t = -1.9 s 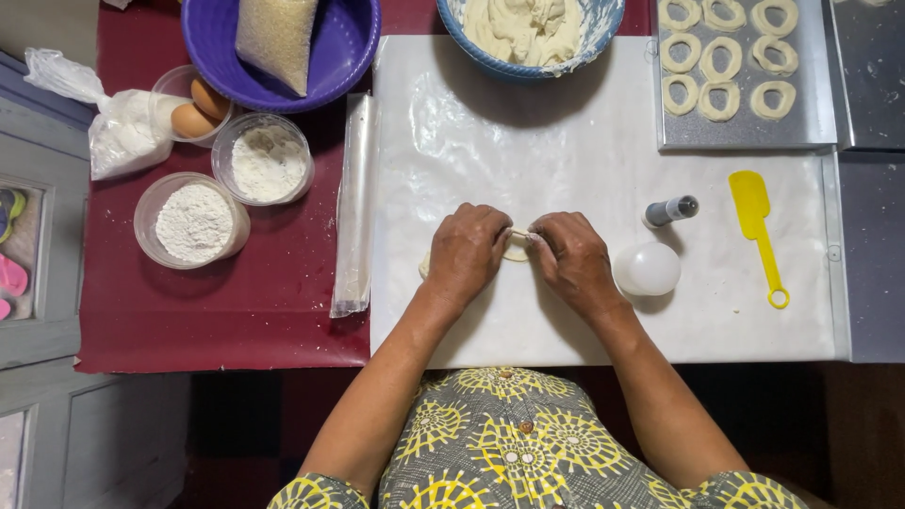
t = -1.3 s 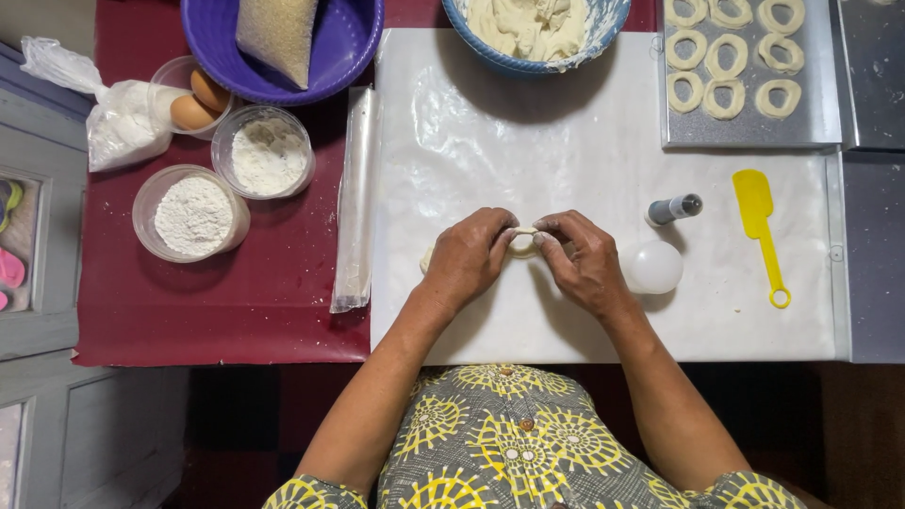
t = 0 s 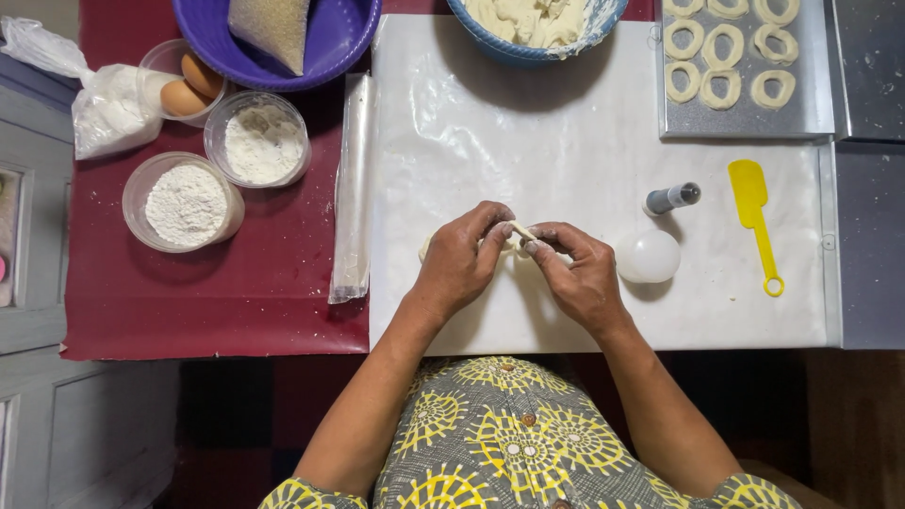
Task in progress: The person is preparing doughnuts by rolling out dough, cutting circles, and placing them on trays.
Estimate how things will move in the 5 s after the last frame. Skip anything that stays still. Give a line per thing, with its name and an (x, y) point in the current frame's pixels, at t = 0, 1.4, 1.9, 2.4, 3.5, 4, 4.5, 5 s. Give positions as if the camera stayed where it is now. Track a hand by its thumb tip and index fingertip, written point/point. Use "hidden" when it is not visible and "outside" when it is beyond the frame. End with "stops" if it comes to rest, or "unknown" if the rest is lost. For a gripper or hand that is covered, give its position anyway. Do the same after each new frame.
dough ring: (520, 240) (760, 203) outside outside outside stops
left hand: (505, 227)/(509, 221) (795, 176)/(794, 172) outside outside outside outside outside outside
right hand: (534, 246)/(526, 233) (799, 197)/(792, 187) outside outside outside outside outside outside

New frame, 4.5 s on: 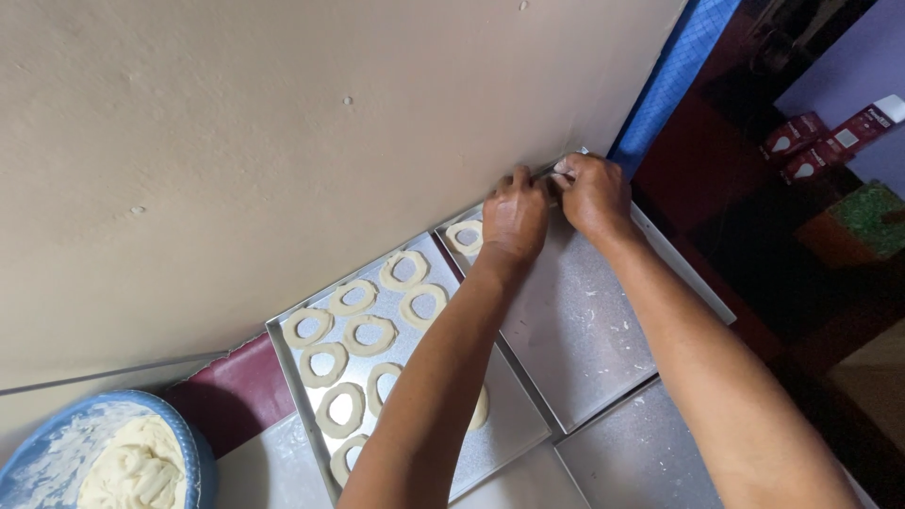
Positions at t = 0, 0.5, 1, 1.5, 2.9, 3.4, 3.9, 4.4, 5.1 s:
dough ring: (553, 184) (555, 187) (556, 187) (554, 188) (543, 184) (502, 177) stops
left hand: (535, 202)/(537, 195) (532, 210)/(533, 197) (537, 218)/(541, 202) (543, 219)/(549, 190) (490, 206)/(506, 184) (408, 303)/(431, 283) (243, 502)/(268, 477) outside outside
right hand: (558, 177)/(560, 168) (569, 169)/(568, 160) (575, 182)/(576, 176) (583, 192)/(566, 185) (563, 169)/(568, 163) (585, 179)/(583, 172) (562, 262)/(559, 248) outside outside

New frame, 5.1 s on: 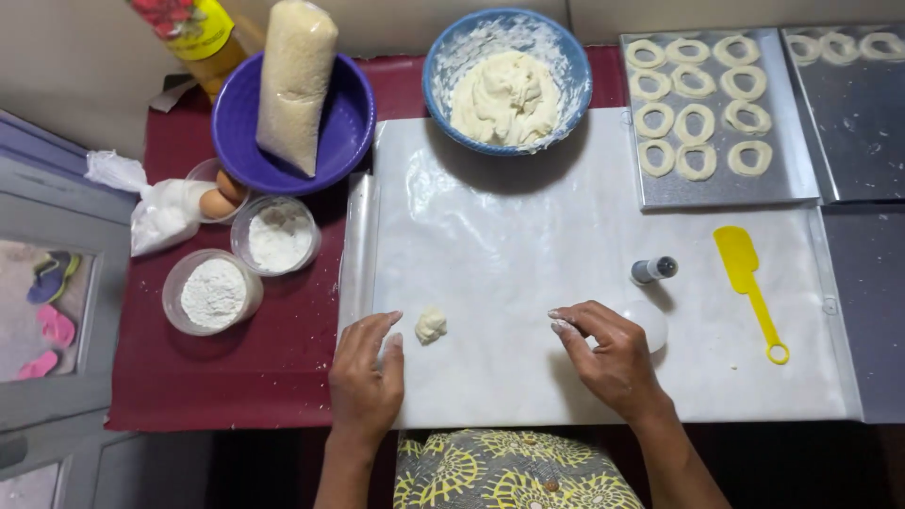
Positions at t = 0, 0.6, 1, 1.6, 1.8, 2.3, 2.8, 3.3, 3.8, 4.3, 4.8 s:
small lump of dough: (430, 327) (419, 307) (438, 198) (502, 96) (510, 85) (512, 96) (509, 118) (528, 201) (500, 297) (493, 319) (485, 319)
left hand: (393, 335)/(398, 315) (418, 306)/(419, 306) (443, 204)/(450, 179) (499, 100)/(511, 61) (498, 87)/(508, 61) (499, 84)/(503, 74) (505, 86)/(508, 73) (522, 159)/(540, 191) (498, 275)/(519, 254) (457, 285)/(491, 248) (451, 291)/(483, 253)
right hand: (560, 324)/(553, 316) (504, 276)/(499, 271) (525, 98)/(529, 89) (517, 84)/(519, 67) (518, 76)/(522, 65) (524, 100)/(522, 94) (510, 112)/(511, 116) (532, 201)/(542, 186) (498, 272)/(503, 240) (498, 286)/(506, 249) (488, 299)/(501, 256)

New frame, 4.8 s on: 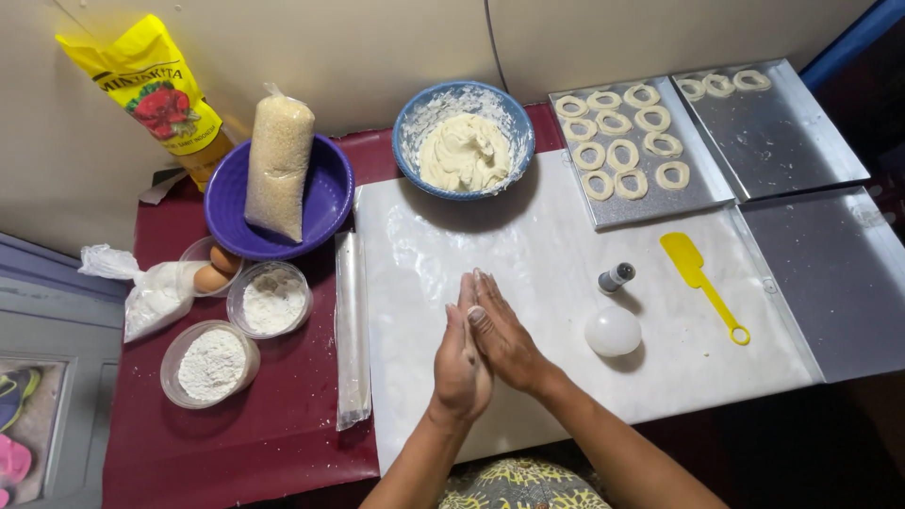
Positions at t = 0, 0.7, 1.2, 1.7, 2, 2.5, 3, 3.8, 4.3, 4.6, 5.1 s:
small lump of dough: (474, 339) hidden hidden hidden (478, 349) hidden hidden (479, 372) (494, 353) (510, 340) (516, 340)
left hand: (444, 303)/(464, 271) (464, 308)/(496, 278) (473, 312)/(504, 282) (453, 313)/(482, 290) (436, 316)/(468, 290) (476, 336)/(500, 301) (448, 330)/(473, 296) (472, 348)/(489, 366) (503, 348)/(510, 360) (505, 346)/(505, 341) (506, 342)/(518, 343)
right hand: (475, 309)/(479, 274) (465, 303)/(473, 255) (459, 320)/(464, 262) (458, 351)/(462, 293) (486, 356)/(476, 318) (476, 328)/(478, 278) (458, 396)/(455, 326) (579, 348)/(579, 326) (517, 364)/(506, 335) (515, 362)/(515, 342) (526, 336)/(518, 337)

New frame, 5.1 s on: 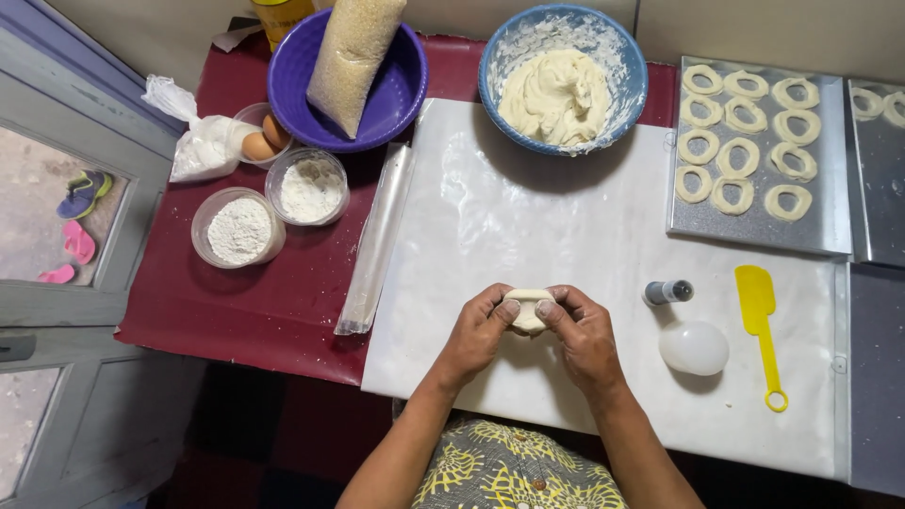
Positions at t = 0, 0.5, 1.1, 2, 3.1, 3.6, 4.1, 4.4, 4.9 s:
small lump of dough: (527, 310) (513, 298) (508, 267) (476, 287) stops
plastic-wrapped rolling pin: (375, 239) (375, 239) (372, 217) (495, 262) (479, 312) (481, 339) (498, 289) (505, 263) (501, 224)
left hand: (518, 304)/(531, 310) (511, 288)/(515, 294) (394, 262)/(360, 222) (484, 280)/(503, 243) (476, 340)/(460, 284) (460, 388)/(456, 334) (494, 284)/(481, 231) (504, 231)/(489, 186) (484, 225)/(475, 202)
right hand: (542, 307)/(533, 304) (530, 294)/(524, 291) (532, 258)/(535, 250) (536, 224)/(541, 212) (515, 336)/(560, 298) (518, 405)/(551, 360) (526, 301)/(565, 260) (536, 247)/(567, 217) (552, 164)/(565, 186)

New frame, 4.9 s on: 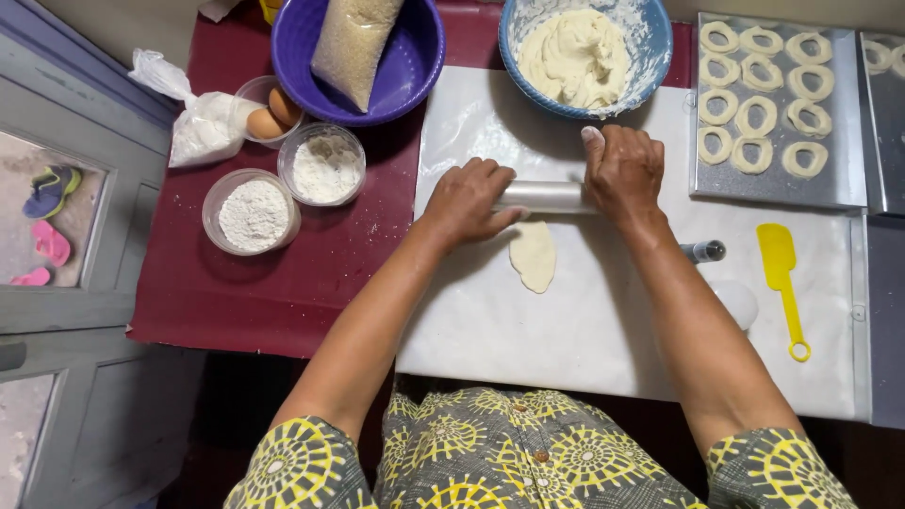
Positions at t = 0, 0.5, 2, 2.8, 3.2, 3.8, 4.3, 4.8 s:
plastic-wrapped rolling pin: (543, 197) (507, 214) (542, 274) (571, 301) (547, 253) (543, 283) (522, 334) (511, 370)
left hand: (517, 197)/(506, 172) (496, 249)/(478, 214) (557, 338)/(525, 279) (514, 332)/(547, 286) (481, 239)/(527, 220) (537, 228)/(521, 183) (507, 314)/(495, 260) (468, 367)/(485, 325)
right hand: (588, 130)/(599, 153) (536, 161)/(547, 168) (561, 239)/(567, 187) (627, 318)/(614, 276) (584, 286)/(591, 251) (574, 248)/(618, 222) (541, 339)/(599, 309) (535, 418)/(566, 377)

